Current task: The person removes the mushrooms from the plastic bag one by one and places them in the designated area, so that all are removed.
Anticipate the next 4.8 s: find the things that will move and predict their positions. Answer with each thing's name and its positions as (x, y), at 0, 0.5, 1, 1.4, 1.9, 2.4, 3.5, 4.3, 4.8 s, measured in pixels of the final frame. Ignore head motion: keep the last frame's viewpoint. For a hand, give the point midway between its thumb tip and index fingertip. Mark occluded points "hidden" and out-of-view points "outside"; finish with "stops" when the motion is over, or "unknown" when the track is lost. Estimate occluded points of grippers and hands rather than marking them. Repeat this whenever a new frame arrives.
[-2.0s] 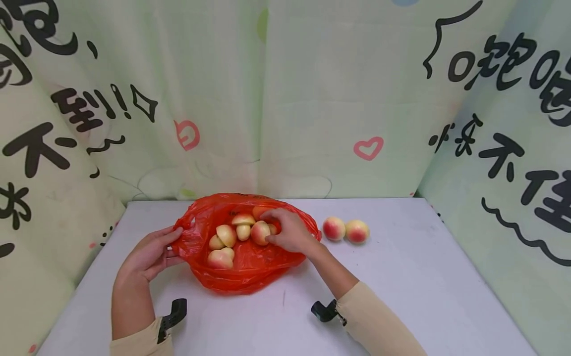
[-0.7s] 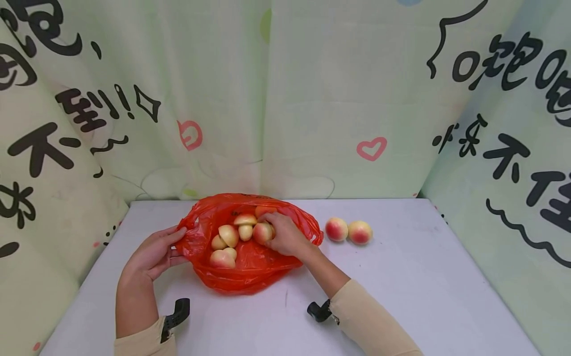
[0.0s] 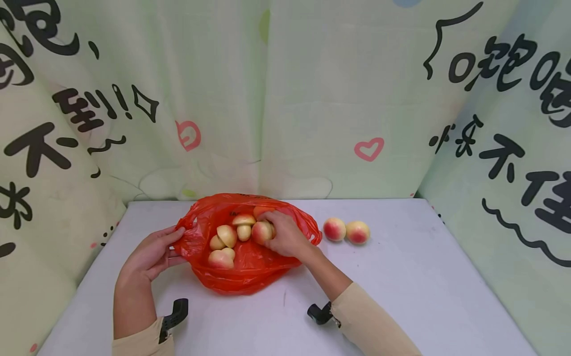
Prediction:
pink and yellow peach: (262, 232) (263, 231) (264, 230) (266, 231) (278, 229) (291, 225) (321, 221) (337, 226) (340, 232)
right hand: (267, 229) (270, 228) (271, 229) (274, 229) (285, 227) (298, 224) (329, 218) (343, 224) (345, 230)

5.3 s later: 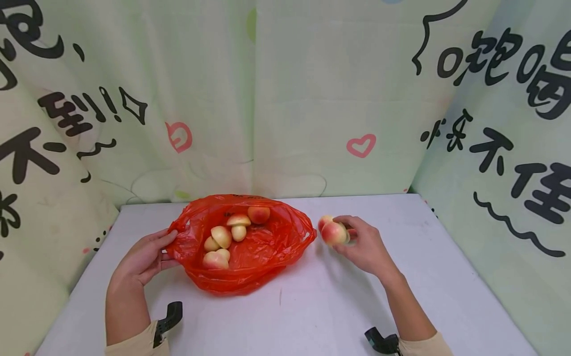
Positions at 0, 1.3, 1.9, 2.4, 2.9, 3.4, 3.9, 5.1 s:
pink and yellow peach: (335, 234) (332, 241) (329, 244) (329, 243) (329, 243) (328, 244) (328, 244) (327, 250)
right hand: (341, 232) (336, 239) (334, 243) (333, 243) (333, 243) (333, 242) (330, 240) (332, 226)

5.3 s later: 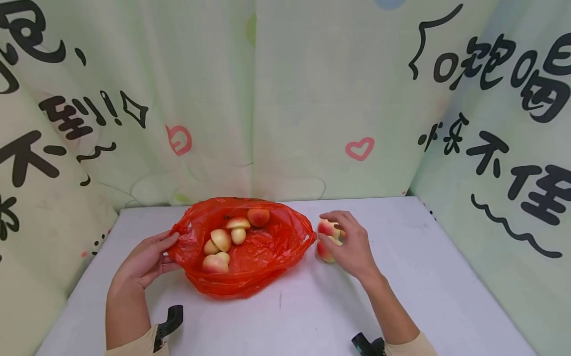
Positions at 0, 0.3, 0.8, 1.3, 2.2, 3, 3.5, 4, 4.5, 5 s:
right hand: (326, 225) (315, 222) (289, 221) (261, 228) (230, 250) (222, 262) (222, 263) (222, 265) (224, 266) (231, 262)

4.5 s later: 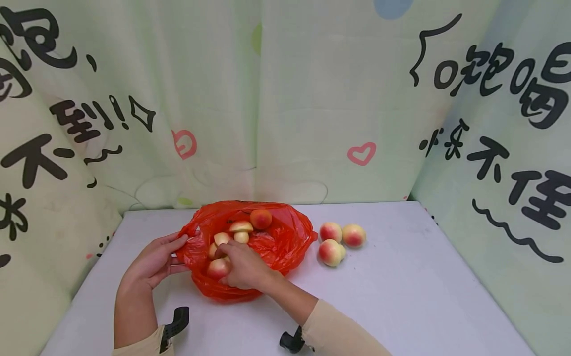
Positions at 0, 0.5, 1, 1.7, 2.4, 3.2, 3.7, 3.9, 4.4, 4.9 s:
pink and yellow peach: (219, 268) (226, 265) (232, 261) (246, 251) (257, 246) (276, 243) (294, 240) (300, 239) (314, 235) (328, 232)
right hand: (227, 268) (234, 264) (239, 259) (253, 251) (264, 246) (283, 241) (300, 238) (306, 238) (320, 235) (334, 230)

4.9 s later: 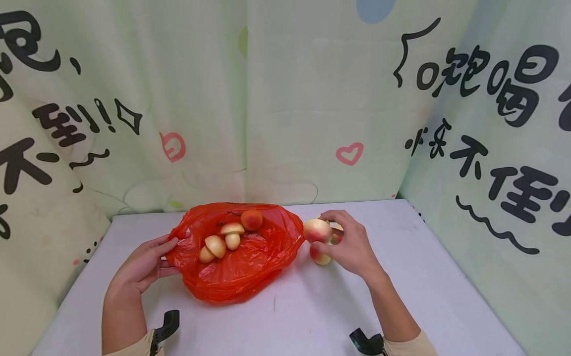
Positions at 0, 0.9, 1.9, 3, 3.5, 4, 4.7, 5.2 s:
pink and yellow peach: (318, 231) (331, 229) (342, 236) (344, 256) stops
right hand: (323, 229) (336, 227) (345, 235) (348, 253) stops

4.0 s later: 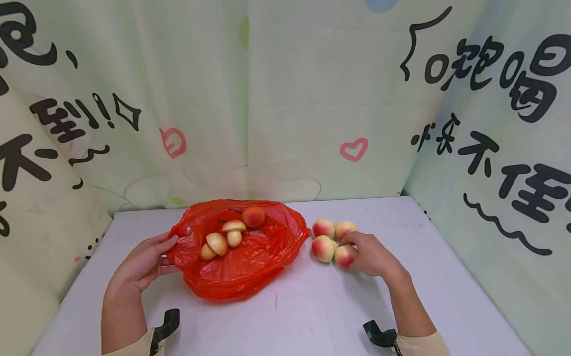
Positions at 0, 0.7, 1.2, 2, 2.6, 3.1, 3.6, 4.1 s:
right hand: (348, 254) (349, 253) (348, 250) (348, 241) (336, 229) (315, 232) (285, 238) (259, 236)

